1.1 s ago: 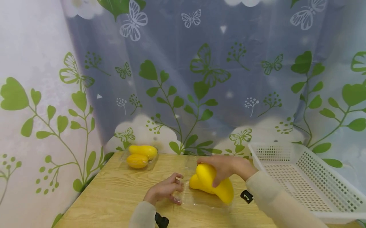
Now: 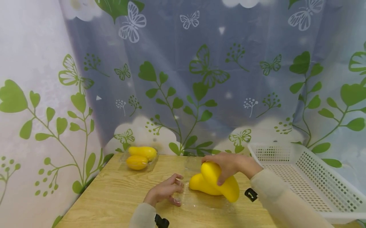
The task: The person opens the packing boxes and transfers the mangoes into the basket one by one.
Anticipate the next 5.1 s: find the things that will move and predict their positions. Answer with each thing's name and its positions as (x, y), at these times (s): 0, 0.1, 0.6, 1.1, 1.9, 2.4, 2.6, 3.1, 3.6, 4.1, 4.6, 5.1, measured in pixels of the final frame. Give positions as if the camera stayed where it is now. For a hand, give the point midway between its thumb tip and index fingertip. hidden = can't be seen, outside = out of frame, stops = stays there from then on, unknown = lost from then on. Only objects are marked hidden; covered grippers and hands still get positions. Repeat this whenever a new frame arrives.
yellow mango: (221, 182) (221, 182) (226, 180) (229, 177) (235, 174) (241, 169) (244, 169) (249, 167) (254, 166) (259, 159) (268, 159) (274, 159)
right hand: (208, 172) (209, 171) (213, 170) (216, 166) (223, 161) (228, 157) (231, 157) (237, 155) (242, 153) (247, 146) (255, 146) (262, 146)

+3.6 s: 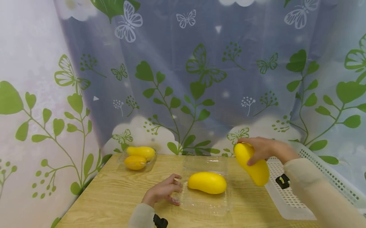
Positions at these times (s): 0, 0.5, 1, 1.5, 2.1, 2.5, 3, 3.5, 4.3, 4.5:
yellow mango: (252, 164) (257, 157) (266, 157) (272, 158) (280, 161) (282, 161) (286, 162) (291, 164) (294, 169) (294, 169)
right hand: (239, 152) (245, 145) (252, 144) (259, 145) (267, 147) (269, 148) (273, 148) (276, 150) (280, 154) (280, 155)

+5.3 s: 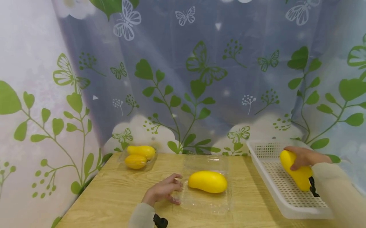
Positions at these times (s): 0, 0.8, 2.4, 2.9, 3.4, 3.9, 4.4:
right hand: (282, 157) (283, 157) (290, 159) unknown

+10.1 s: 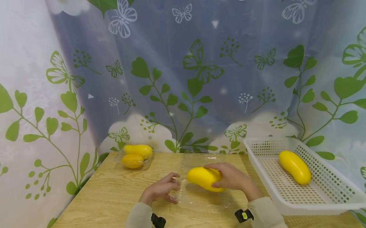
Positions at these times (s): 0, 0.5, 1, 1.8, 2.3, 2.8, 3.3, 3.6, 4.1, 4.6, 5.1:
yellow mango: (206, 179) (209, 177) (212, 175) (218, 172) (217, 170) (221, 168) (226, 165) (232, 162) (239, 160) (246, 157) (252, 157)
right hand: (206, 173) (209, 171) (212, 168) (218, 165) (217, 165) (221, 162) (225, 160) (230, 157) (236, 154) (243, 151) (249, 150)

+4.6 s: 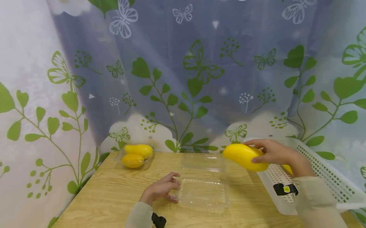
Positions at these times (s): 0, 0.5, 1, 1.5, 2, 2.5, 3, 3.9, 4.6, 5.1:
yellow mango: (246, 157) (252, 157) (257, 155) (262, 154) (264, 153) (266, 153) (270, 153) (275, 155) (276, 161) (275, 164)
right hand: (243, 150) (250, 150) (255, 149) (259, 147) (262, 147) (263, 146) (267, 146) (272, 148) (272, 152) (271, 155)

